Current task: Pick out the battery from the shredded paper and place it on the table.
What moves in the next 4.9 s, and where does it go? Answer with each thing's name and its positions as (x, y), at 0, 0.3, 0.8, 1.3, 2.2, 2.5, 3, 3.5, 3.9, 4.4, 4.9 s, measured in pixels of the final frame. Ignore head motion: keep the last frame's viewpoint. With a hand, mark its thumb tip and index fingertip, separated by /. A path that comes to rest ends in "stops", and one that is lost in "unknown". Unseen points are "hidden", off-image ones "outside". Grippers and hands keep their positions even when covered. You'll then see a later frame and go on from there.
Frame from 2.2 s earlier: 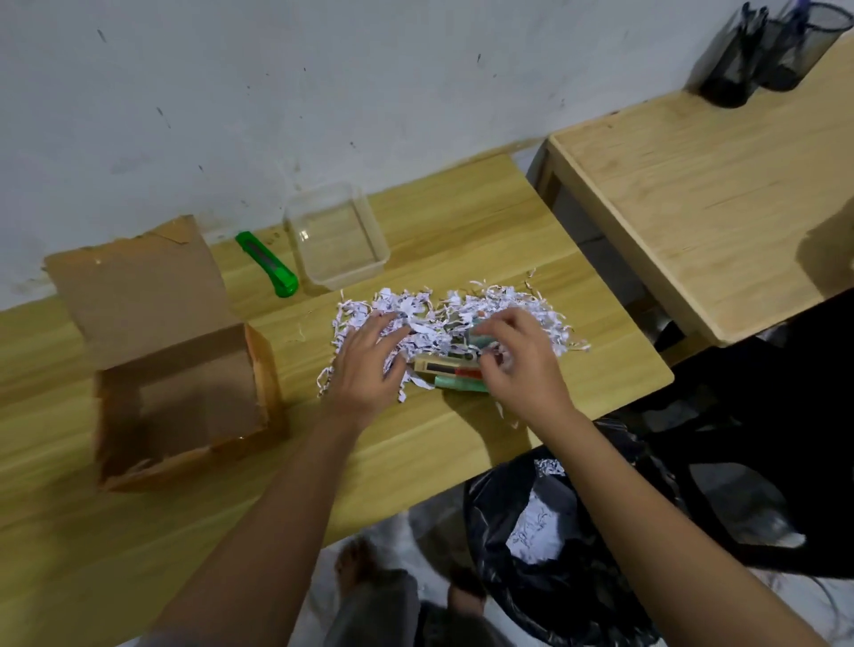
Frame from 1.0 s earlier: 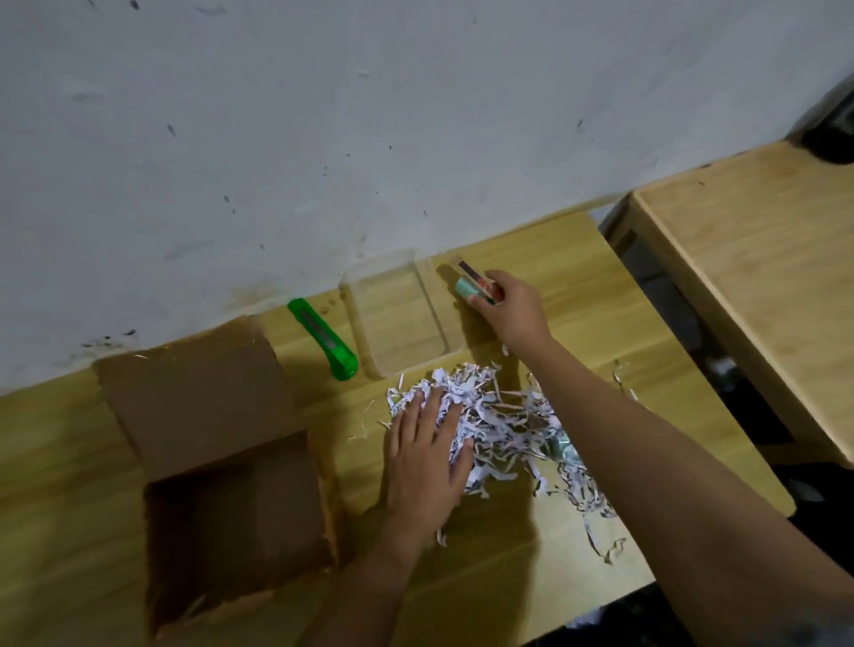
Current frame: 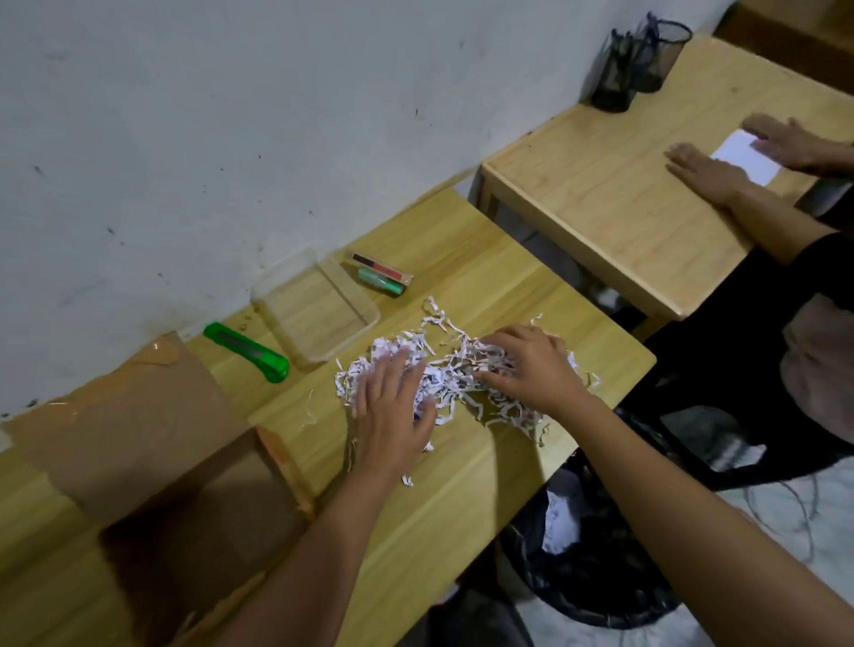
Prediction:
double green battery pack with brown strip: (499, 373) (499, 373) (499, 373) (499, 373) (495, 369) (498, 369) (492, 367) (498, 357) (487, 316) (488, 326) (508, 344)
white shredded paper: (451, 374) (457, 380) (425, 378) (420, 386) (423, 367) (437, 358) (437, 358) (437, 358) (437, 358) (418, 372) (445, 372)
left hand: (430, 397)/(422, 364) (438, 379)/(439, 355) (468, 384)/(472, 348) (459, 390)/(450, 356) (411, 382)/(399, 364) (429, 387)/(420, 369) (434, 385)/(423, 366) (435, 385)/(424, 366) (435, 383)/(425, 356) (471, 362)/(451, 327) (506, 375)/(475, 336)
right hand: (475, 370)/(481, 339) (549, 350)/(555, 343) (527, 350)/(522, 335) (566, 351)/(561, 344) (498, 366)/(495, 348) (497, 373)/(503, 359) (491, 371)/(489, 353) (492, 370)/(488, 336) (475, 327)/(485, 285) (485, 337)/(495, 305) (525, 368)/(524, 340)

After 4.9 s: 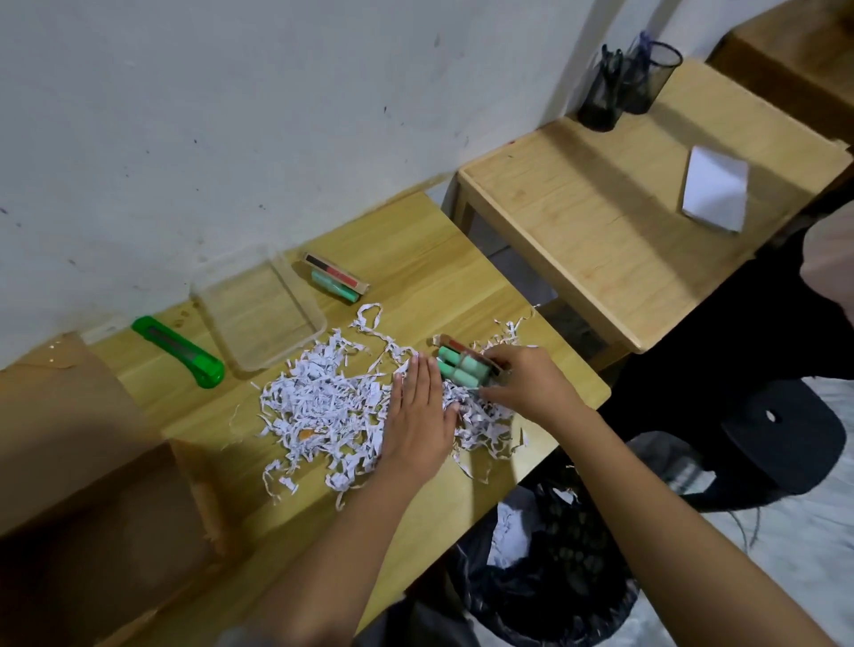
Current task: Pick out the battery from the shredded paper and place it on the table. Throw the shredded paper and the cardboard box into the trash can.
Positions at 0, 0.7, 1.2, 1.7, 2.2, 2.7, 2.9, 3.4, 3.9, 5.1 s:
double green battery pack with brown strip: (463, 364) (455, 362) (479, 332) (467, 260) (387, 259) (363, 251) stops
white shredded paper: (371, 407) (371, 407) (371, 407) (371, 407) (371, 407) (371, 407) (371, 407) (394, 401) (411, 409) (575, 550)
left hand: (453, 400)/(427, 355) (450, 398)/(420, 368) (455, 402)/(424, 360) (450, 390)/(429, 349) (351, 393)/(328, 368) (349, 392)/(328, 367) (349, 392)/(325, 368) (383, 427)/(338, 372) (386, 441)/(387, 406) (619, 554)/(613, 533)
right hand: (475, 394)/(478, 364) (464, 361)/(466, 360) (489, 330)/(488, 322) (477, 261)/(476, 254) (394, 252)/(396, 249) (375, 252)/(372, 242) (398, 276)/(400, 253) (426, 421)/(461, 349) (450, 440)/(443, 401) (649, 571)/(662, 554)

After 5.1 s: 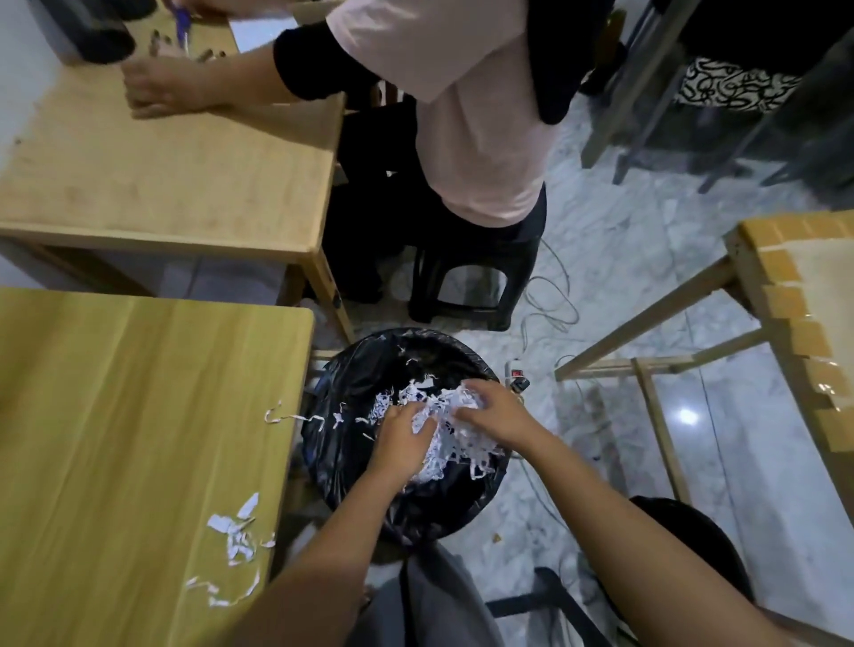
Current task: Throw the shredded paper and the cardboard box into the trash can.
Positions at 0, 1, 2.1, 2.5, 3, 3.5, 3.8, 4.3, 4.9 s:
white shredded paper: (440, 424) (414, 459) stops
left hand: (432, 417)/(425, 402) (89, 630)/(42, 615) outside (61, 586)/(26, 576) outside outside outside outside/(42, 642) (221, 486)/(175, 464)
right hand: (450, 412)/(460, 384) (224, 504)/(253, 414) (96, 572)/(72, 503) (109, 533)/(83, 495) (86, 619)/(16, 498) (29, 630)/(16, 583) (71, 646)/(49, 589) (128, 570)/(122, 560) (373, 376)/(371, 369)

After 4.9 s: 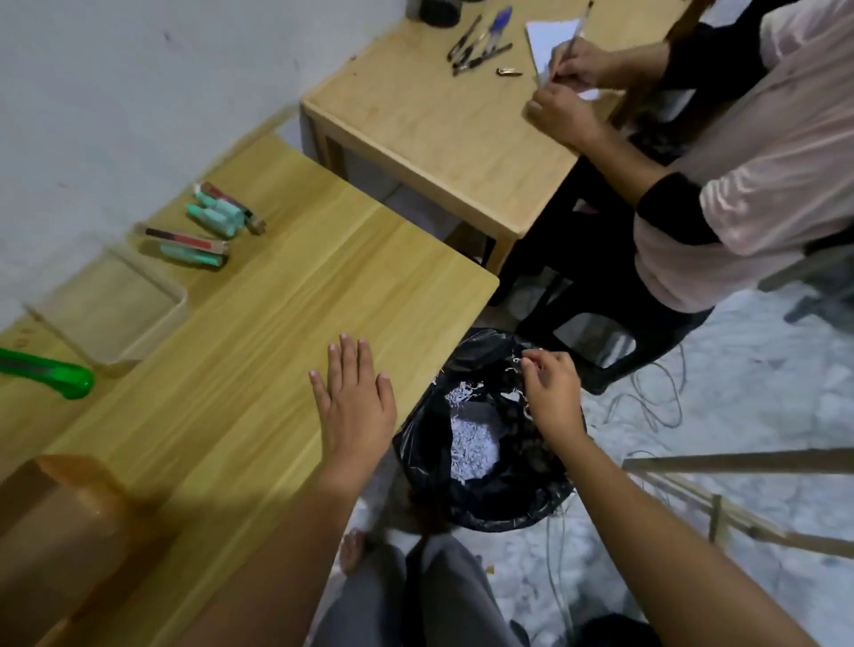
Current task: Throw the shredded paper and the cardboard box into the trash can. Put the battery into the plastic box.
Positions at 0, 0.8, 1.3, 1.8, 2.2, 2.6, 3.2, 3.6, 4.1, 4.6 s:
small green battery pack with red-black strip: (187, 247) (187, 247) (187, 247) (187, 247) (187, 247) (187, 247) (187, 247) (187, 247) (180, 236) (176, 230)
double green battery pack with brown strip: (222, 212) (222, 212) (222, 212) (222, 212) (222, 212) (222, 212) (222, 212) (222, 212) (199, 208) (194, 206)
open brown cardboard box: (60, 554) (60, 554) (34, 495) (463, 298) (604, 378) (536, 471) hidden hidden hidden hidden
left hand: (381, 370)/(357, 336) (156, 417)/(112, 385) outside (392, 352)/(377, 313) (544, 389)/(533, 361) (541, 404)/(521, 369) (193, 266)/(184, 248) (42, 315)/(7, 309) (73, 316)/(32, 298) (77, 313)/(25, 290)
right hand: (524, 357)/(520, 352) (229, 353)/(222, 321) (98, 493)/(74, 446) (536, 337)/(535, 309) (659, 437)/(658, 413) (616, 437)/(621, 426) (345, 241)/(367, 220) (177, 242)/(218, 181) (165, 246)/(206, 181) (166, 246)/(195, 185)

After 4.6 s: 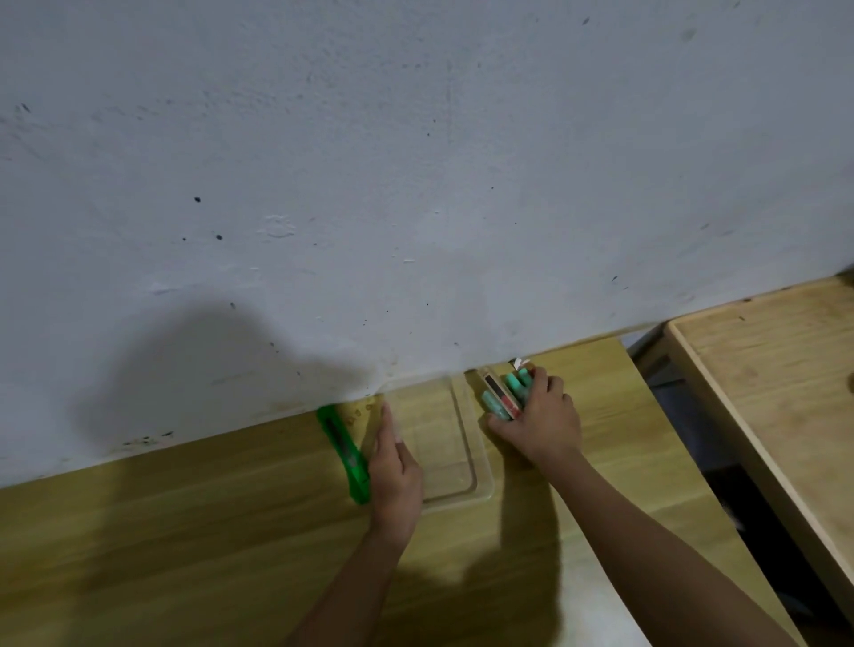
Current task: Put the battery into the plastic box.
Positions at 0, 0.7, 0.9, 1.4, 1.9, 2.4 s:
small green battery pack with red-black strip: (498, 398) (449, 408) (429, 426) (418, 437) (417, 438) (418, 419)
double green battery pack with brown strip: (522, 382) (469, 383) (448, 393) (434, 407) (444, 404) (446, 399)
right hand: (487, 415)/(537, 369) (438, 429)/(480, 362) (426, 442)/(461, 364) (412, 451)/(447, 383) (420, 448)/(443, 399) (427, 429)/(432, 395)

